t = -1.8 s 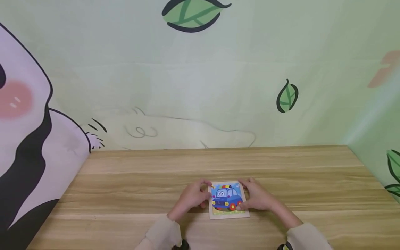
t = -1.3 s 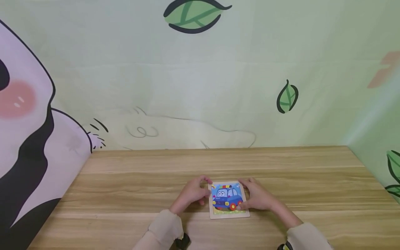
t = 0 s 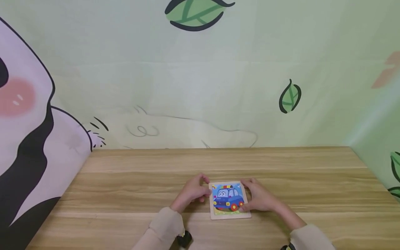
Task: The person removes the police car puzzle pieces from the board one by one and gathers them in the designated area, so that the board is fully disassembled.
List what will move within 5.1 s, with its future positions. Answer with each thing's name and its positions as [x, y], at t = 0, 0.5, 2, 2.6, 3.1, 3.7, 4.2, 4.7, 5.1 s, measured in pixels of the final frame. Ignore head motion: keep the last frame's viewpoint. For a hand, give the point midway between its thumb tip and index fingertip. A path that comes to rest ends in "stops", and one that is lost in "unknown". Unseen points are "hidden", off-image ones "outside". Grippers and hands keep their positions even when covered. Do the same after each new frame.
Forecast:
right hand: [234, 188] [233, 189] [232, 190] [232, 190] [232, 190] [232, 190] [232, 191] [227, 191] [225, 196]

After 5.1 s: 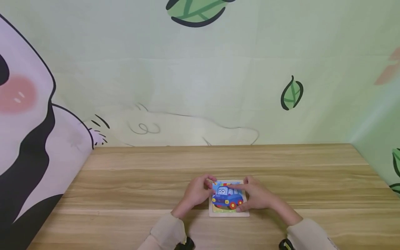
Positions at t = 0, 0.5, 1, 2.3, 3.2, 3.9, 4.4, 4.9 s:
light blue corner puzzle piece: [217, 186] [217, 185] [210, 185] [149, 181] stops
left hand: [212, 181] [212, 180] [205, 179] [151, 175] [151, 175] [173, 172] [211, 179] [223, 180]
right hand: [227, 192] [227, 192] [232, 187] [236, 186] stops

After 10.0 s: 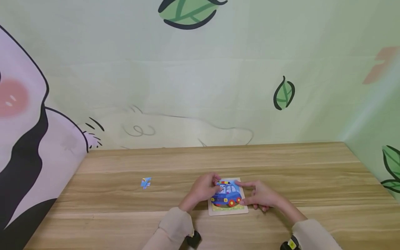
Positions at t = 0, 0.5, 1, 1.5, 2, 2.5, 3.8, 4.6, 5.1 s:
puzzle piece with siren lights: [224, 184] [221, 182] [193, 181] [166, 181] [160, 181] stops
left hand: [218, 179] [215, 177] [189, 179] [165, 177] [159, 176] [158, 176] [223, 181] [226, 181] [226, 183]

